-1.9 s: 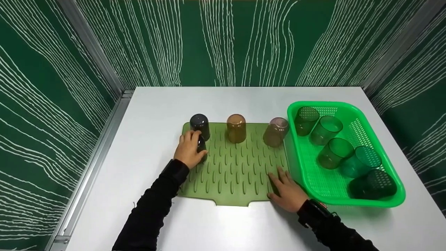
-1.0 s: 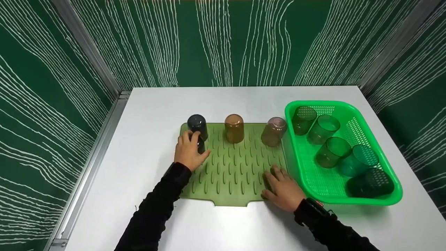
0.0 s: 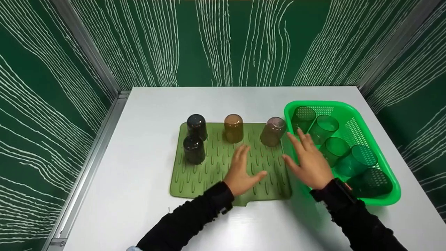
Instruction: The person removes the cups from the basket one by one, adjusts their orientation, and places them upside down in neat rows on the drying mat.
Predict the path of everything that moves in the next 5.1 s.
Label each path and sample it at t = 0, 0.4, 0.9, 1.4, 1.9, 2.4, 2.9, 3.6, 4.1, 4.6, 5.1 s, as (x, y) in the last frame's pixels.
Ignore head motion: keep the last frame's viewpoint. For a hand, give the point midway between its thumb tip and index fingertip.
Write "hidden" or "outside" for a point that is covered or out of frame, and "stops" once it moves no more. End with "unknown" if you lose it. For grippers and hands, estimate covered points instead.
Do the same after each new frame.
amber translucent cup: (333, 151) (333, 151) (333, 151) (329, 153) (329, 153) (329, 151) (319, 143) (290, 139) (276, 152) (266, 154) (261, 150)
left hand: (266, 157) (289, 167) (307, 168) (311, 170) (311, 171) (311, 171) (312, 170) (284, 145) (274, 144) (265, 142) (261, 134)
right hand: (295, 143) (318, 132) (332, 134) (335, 139) (334, 149) (336, 149) (334, 137) (302, 141) (283, 157) (274, 159) (273, 161)

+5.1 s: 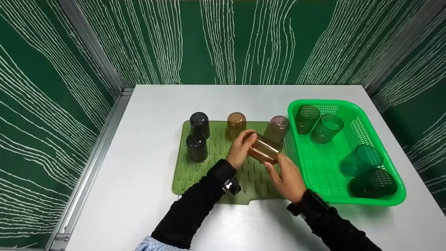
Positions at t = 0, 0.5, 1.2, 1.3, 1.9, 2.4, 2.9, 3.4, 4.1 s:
amber translucent cup: (264, 149) (252, 143) (238, 144) stops
left hand: (264, 132) (260, 126) (258, 137) (257, 137) (257, 138) (257, 138) (270, 134) (287, 146) (313, 166)
right hand: (276, 160) (272, 167) (273, 186) unknown

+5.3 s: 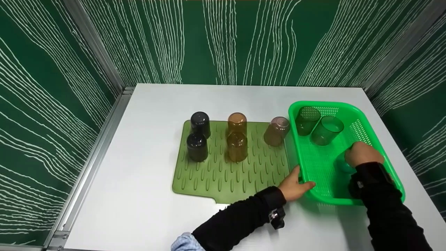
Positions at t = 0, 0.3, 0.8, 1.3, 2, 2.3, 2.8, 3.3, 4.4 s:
teal translucent cup: (353, 160) (340, 149) (315, 139) (289, 151) (277, 157) (274, 156) (276, 152) stops
left hand: (315, 171) (315, 172) (314, 169) (287, 142) (278, 145) (275, 145) (280, 138) (289, 140) (293, 146)
right hand: (360, 152) (350, 145) (327, 142) (299, 156) (289, 168) (288, 169) (287, 176) (277, 187) (275, 195)

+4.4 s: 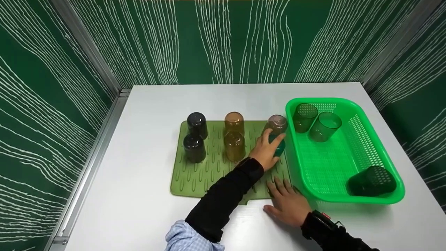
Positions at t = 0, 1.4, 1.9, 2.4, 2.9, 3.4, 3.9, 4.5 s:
dark smoky cup: (371, 181) (371, 181) (371, 181) (366, 183) (366, 182) (351, 167) (334, 149) (293, 152)
left hand: (290, 144) (298, 141) (311, 164) (312, 168) (312, 169) (313, 169) (312, 167) (284, 144)
right hand: (274, 193) (307, 163) (367, 149) (372, 171) (374, 176) unknown

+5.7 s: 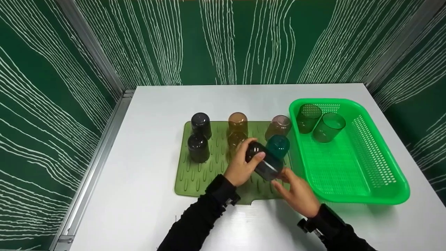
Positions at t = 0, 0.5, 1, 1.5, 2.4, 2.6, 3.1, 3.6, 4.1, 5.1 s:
dark smoky cup: (264, 160) (242, 171) (206, 172) (198, 172) stops
left hand: (269, 145) (256, 158) (223, 162) (214, 164) (217, 163) (226, 160) (276, 173) (308, 183) (315, 175) (318, 173)
right hand: (281, 176) (277, 187) (278, 194) (278, 194) (278, 193) (279, 188) (291, 167) (323, 132) (335, 117) (335, 129)

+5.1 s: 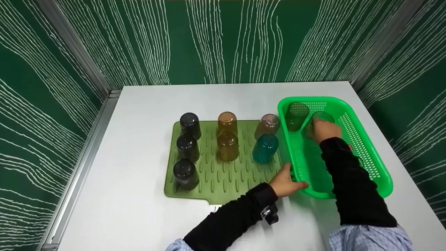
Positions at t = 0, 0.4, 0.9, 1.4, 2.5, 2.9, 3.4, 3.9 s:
pale pink clear cup: (318, 125) (316, 129) (312, 125) (292, 134) (252, 161) (248, 160) (237, 168) (230, 170)
left hand: (307, 170) (307, 170) (307, 170) (294, 158) (256, 149) (254, 147) (253, 156) (250, 162)
right hand: (322, 127) (320, 129) (316, 124) (302, 135) (267, 170) (264, 173) (270, 178) (273, 180)

